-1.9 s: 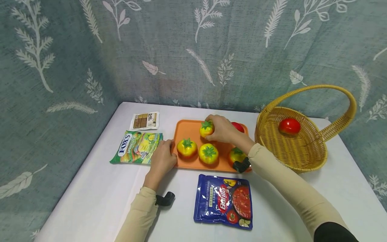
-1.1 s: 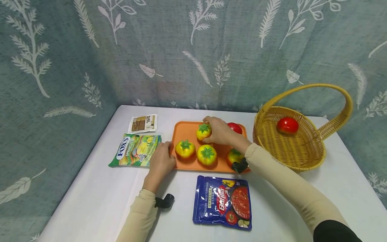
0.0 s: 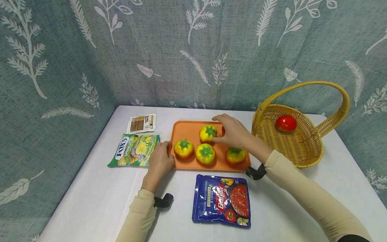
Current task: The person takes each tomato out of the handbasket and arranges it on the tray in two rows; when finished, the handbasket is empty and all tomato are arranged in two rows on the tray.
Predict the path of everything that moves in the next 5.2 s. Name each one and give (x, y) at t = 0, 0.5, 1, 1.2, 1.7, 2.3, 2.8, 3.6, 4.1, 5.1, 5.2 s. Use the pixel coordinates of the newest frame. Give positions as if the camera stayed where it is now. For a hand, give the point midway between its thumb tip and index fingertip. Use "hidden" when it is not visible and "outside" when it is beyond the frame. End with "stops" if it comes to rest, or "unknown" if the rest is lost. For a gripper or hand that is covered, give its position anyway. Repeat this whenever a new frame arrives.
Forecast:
right hand: (206, 129) (220, 134) (242, 140) (249, 143) (264, 142) (278, 139) (286, 130) (284, 118) (283, 115) (280, 118) (280, 119)

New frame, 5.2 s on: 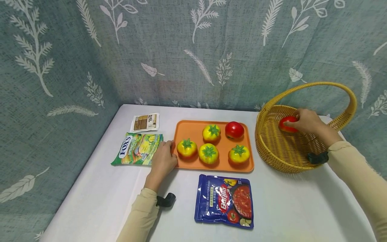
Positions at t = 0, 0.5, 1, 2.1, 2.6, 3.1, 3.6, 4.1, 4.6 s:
red tomato: (289, 124) (288, 125) (288, 124) (285, 124) (283, 128) (278, 131) (265, 128) (254, 127) (243, 125)
right hand: (284, 120) (282, 122) (280, 120) (276, 123) (274, 128) (269, 130) (256, 129) (245, 126) (233, 123)

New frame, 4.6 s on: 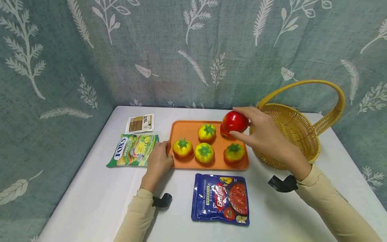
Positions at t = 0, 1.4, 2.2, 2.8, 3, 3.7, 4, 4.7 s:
red tomato: (235, 123) (202, 118) (191, 120) (184, 126) (182, 127) stops
right hand: (227, 122) (192, 117) (183, 120) (177, 125) (175, 127) (175, 128) (175, 129) (179, 124)

